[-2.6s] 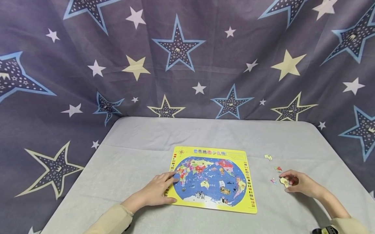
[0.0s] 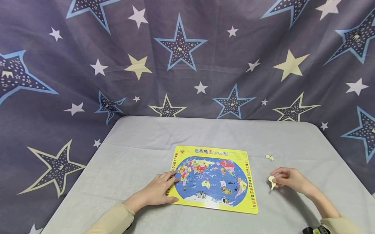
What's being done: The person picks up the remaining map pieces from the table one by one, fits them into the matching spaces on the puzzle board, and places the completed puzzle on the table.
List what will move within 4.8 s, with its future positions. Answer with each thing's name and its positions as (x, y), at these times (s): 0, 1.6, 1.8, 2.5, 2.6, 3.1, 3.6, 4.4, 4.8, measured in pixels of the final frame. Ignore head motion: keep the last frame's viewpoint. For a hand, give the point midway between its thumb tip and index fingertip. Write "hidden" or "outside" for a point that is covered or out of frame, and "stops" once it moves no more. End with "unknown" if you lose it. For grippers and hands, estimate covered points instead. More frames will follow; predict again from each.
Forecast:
South America puzzle piece: (272, 181) (248, 180) (247, 180) (244, 182) (244, 182) (243, 183) stops
right hand: (267, 177) (245, 176) (244, 176) (240, 178) (240, 178) (239, 180) (238, 181) stops

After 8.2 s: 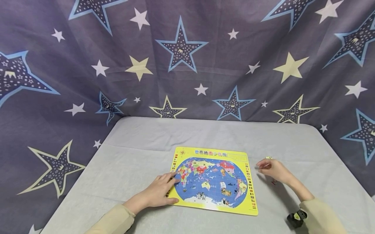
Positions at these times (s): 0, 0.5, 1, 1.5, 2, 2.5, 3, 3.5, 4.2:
right hand: (253, 168) (257, 163) (260, 160) (263, 158) stops

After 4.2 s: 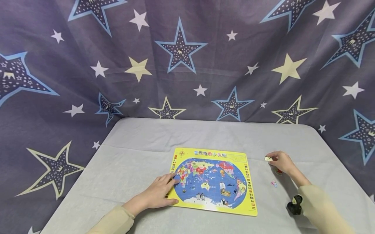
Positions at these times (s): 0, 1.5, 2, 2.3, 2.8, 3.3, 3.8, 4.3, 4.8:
yellow Australia puzzle piece: (268, 159) (258, 162) (252, 163) (246, 163) (237, 166) (226, 171) (220, 174) (215, 177) (209, 181)
right hand: (263, 159) (253, 162) (246, 162) (241, 163) (231, 166) (221, 171) (214, 174) (209, 176) (204, 181)

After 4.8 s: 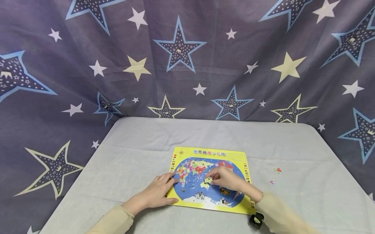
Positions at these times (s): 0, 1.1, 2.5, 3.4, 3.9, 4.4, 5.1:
right hand: (203, 180) (200, 183) (199, 184) (203, 181) (212, 178) (223, 175) (235, 171)

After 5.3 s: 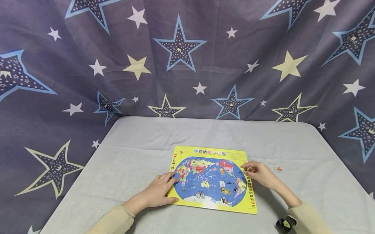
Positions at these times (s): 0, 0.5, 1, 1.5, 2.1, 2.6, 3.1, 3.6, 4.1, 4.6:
right hand: (239, 169) (247, 168) (257, 165) (266, 164) (272, 167) stops

